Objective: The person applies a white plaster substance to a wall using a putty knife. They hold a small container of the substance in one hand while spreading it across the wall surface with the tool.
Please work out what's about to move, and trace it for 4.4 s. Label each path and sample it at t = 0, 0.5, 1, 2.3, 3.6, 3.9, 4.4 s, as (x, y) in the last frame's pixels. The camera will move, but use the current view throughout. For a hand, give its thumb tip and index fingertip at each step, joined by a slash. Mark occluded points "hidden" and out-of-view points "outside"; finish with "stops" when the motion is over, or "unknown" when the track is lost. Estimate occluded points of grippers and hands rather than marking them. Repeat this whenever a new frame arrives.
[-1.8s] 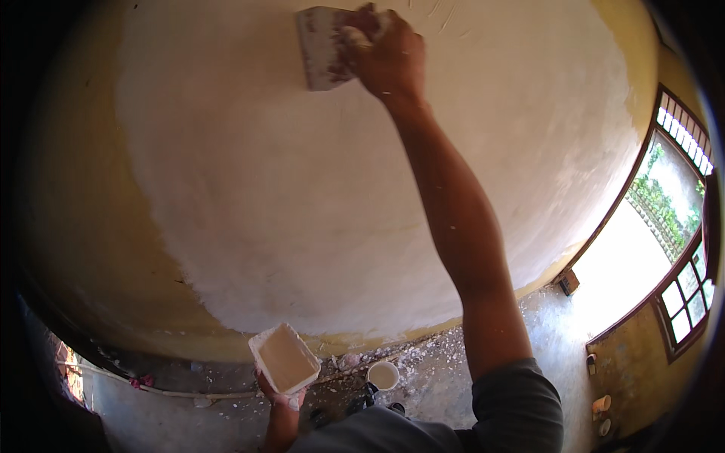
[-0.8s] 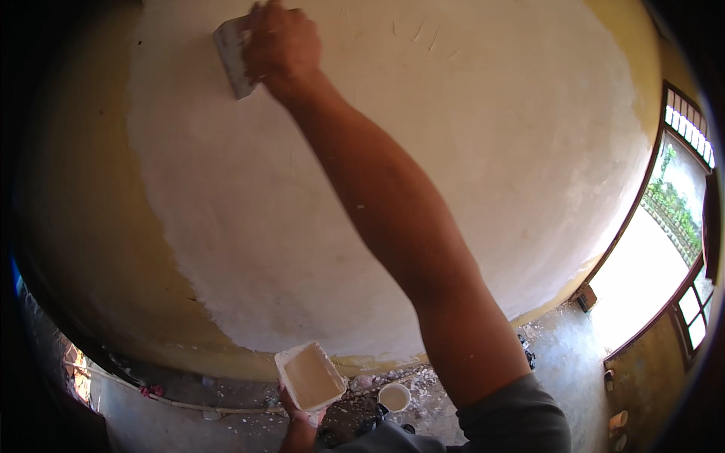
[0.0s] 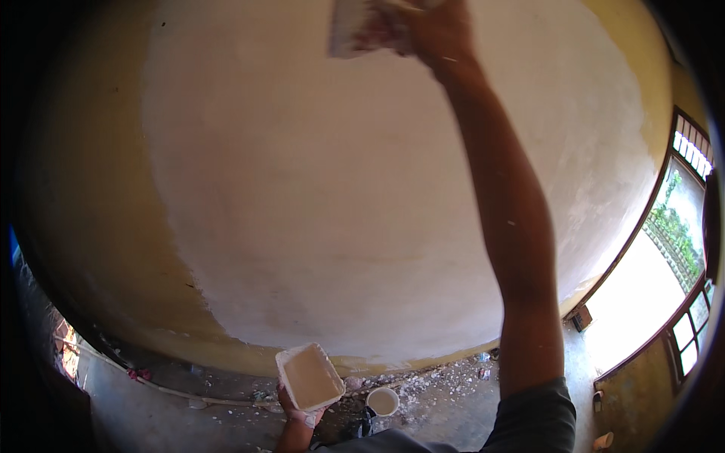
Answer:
wide putty knife: (362, 25) (367, 22) (569, 72) (363, 54) (534, 15) outside outside
left hand: (282, 375)/(304, 359) (267, 377)/(287, 362) (285, 371)/(306, 356) (271, 381)/(288, 366) (272, 383)/(289, 367) (275, 382)/(292, 365) (273, 376)/(291, 362)
right hand: (393, 2)/outside outside (579, 76)/(575, 72) (383, 40)/(395, 33) outside/(544, 1) outside outside

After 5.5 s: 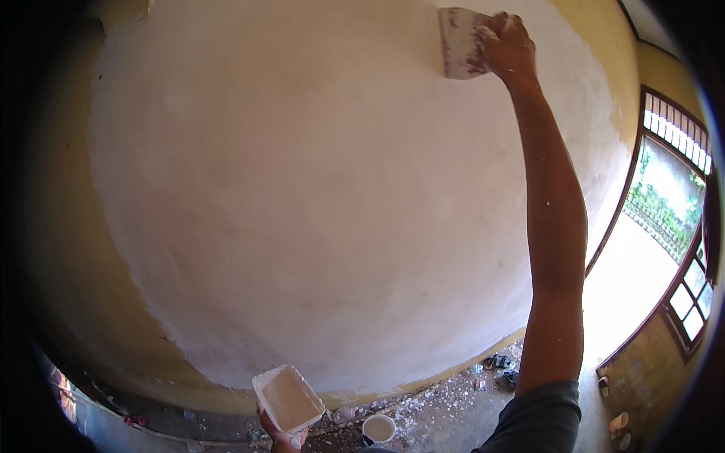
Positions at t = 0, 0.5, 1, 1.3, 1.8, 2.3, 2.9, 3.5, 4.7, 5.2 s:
wide putty knife: (467, 42) (517, 24) (413, 9) (504, 21) (409, 210) (463, 59) (390, 212) (183, 277) (154, 224) (470, 206)
rectangular plastic plaster container: (288, 399) (288, 401) (293, 399) (291, 401) (281, 404) (280, 408) (279, 411) (274, 420) (270, 417) (275, 413)
left hand: (256, 403)/(274, 389) (254, 408)/(272, 392) (254, 409)/(274, 391) (256, 406)/(278, 386) (247, 399)/(272, 385) (246, 400)/(271, 388) (246, 409)/(268, 394) (244, 420)/(263, 406) (242, 416)/(258, 402) (245, 410)/(265, 395)
right hand: (483, 28)/(493, 28) (519, 5)/(512, 9) (411, 0)/outside (519, 13)/(510, 18) (418, 216)/(411, 215) (488, 56)/(483, 56) (401, 222)/(429, 219) (193, 288)/(196, 282) (161, 230)/(168, 219) (479, 206)/(482, 202)

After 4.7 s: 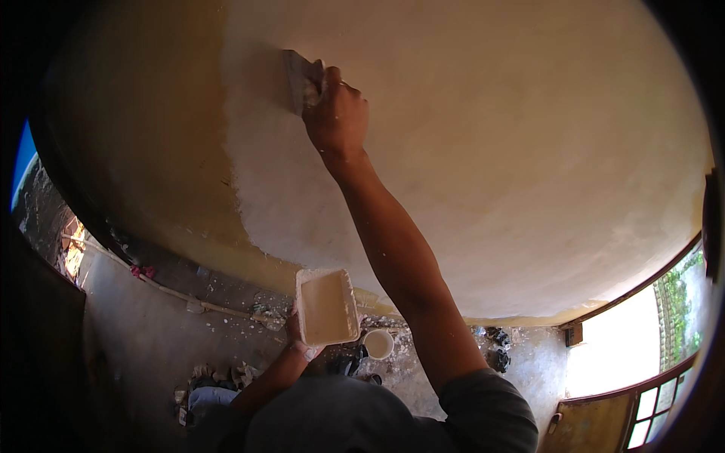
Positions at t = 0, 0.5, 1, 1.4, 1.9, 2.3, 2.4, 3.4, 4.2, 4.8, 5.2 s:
wide putty knife: (302, 82) (579, 198) (306, 179) (419, 199) (497, 258) (371, 304) (371, 302) (391, 291) outside outside outside
rectangular plastic plaster container: (326, 307) (335, 304) (336, 311) (330, 308) (345, 303) (361, 303) (363, 302) (370, 303) (320, 304) (276, 296) (278, 298)
left hand: (298, 299)/(320, 288) (307, 294)/(332, 284) (309, 301)/(330, 293) (302, 299)/(326, 289) (318, 292)/(340, 283) (335, 283)/(370, 279) (335, 281)/(370, 278) (346, 279)/(375, 277) (286, 294)/(308, 285) (243, 288)/(262, 277) (246, 292)/(265, 282)
right hand: (310, 90)/(323, 81) (587, 203)/(588, 200) (312, 194)/(317, 187) (430, 208)/(432, 202) (506, 270)/(506, 264) (392, 318)/(378, 309) (393, 317)/(380, 308) (405, 316)/(402, 307) unknown

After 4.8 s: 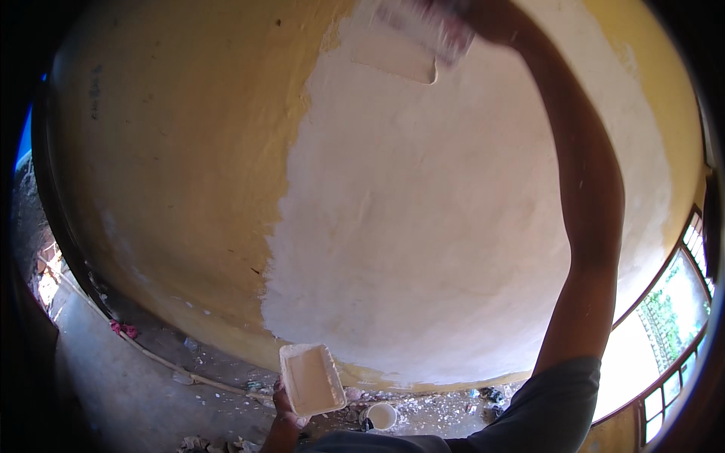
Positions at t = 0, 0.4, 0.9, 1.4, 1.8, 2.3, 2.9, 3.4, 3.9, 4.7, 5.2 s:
wide putty knife: (428, 25) (422, 64) (389, 50) (365, 107) (342, 101) (461, 161) (420, 47) (363, 120) (424, 75) (412, 129) (407, 109)
left hand: (277, 373)/(295, 362) (279, 376)/(298, 366) (280, 376)/(298, 366) (277, 378)/(296, 368) (282, 375)/(300, 365) (281, 376)/(301, 366) (276, 383)/(293, 372) (269, 387)/(285, 375) unknown
right hand: (444, 11)/(439, 2) (427, 48)/(417, 43) (404, 28)/(391, 15) (381, 83)/(353, 73) (355, 95)/(332, 79) (480, 158)/(474, 151) (441, 17)/outside (371, 95)/(374, 80) (438, 59)/(441, 59) (438, 117)/(433, 107) (435, 93)/(434, 86)

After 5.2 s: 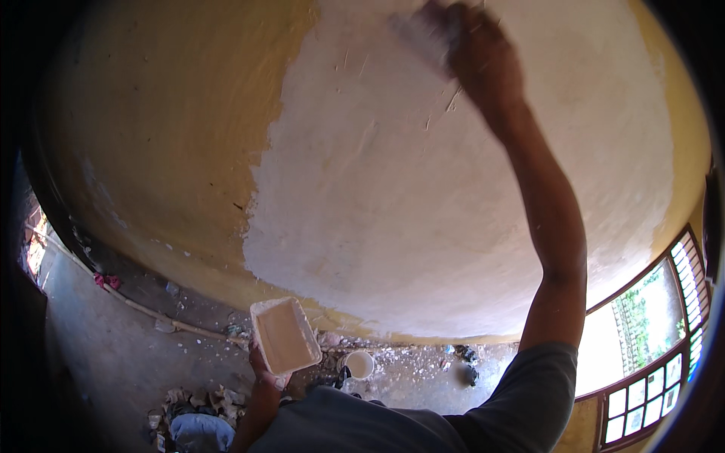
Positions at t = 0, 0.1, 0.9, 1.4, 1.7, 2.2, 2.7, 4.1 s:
wide putty knife: (425, 37) (481, 25) (462, 91) (403, 153) (369, 172) (384, 163) (376, 142) (346, 60)
rectangular plastic plaster container: (285, 335) (282, 337) (283, 339) hidden hidden hidden hidden (308, 340)
right hand: (461, 26)/(460, 19) (517, 6)/outside (488, 107)/(483, 104) (421, 166)/(426, 156) (389, 181)/(398, 176) (398, 176)/(402, 168) (386, 149)/(399, 155) (365, 43)/(351, 31)

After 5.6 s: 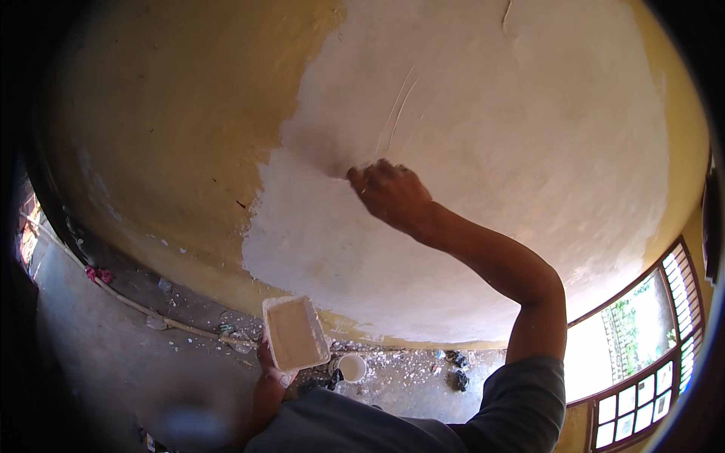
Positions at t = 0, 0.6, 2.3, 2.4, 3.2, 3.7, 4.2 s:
wide putty knife: (346, 174) (472, 17) (400, 175) (410, 181) (336, 203) (352, 187) (333, 224)
rectangular plastic plaster container: (296, 333) (296, 333) (290, 343) stops
left hand: (264, 328)/(284, 318) (263, 330)/(283, 320) (259, 342)/(278, 333) (258, 341)/(277, 332) (259, 348)/(277, 338) (261, 343)/(281, 334) (256, 341)/(276, 331)
right hand: (360, 182)/(360, 170) outside (415, 184)/(416, 181) (419, 184)/(419, 181) (349, 218)/(354, 212) (366, 191)/(375, 185) (348, 234)/(350, 228)

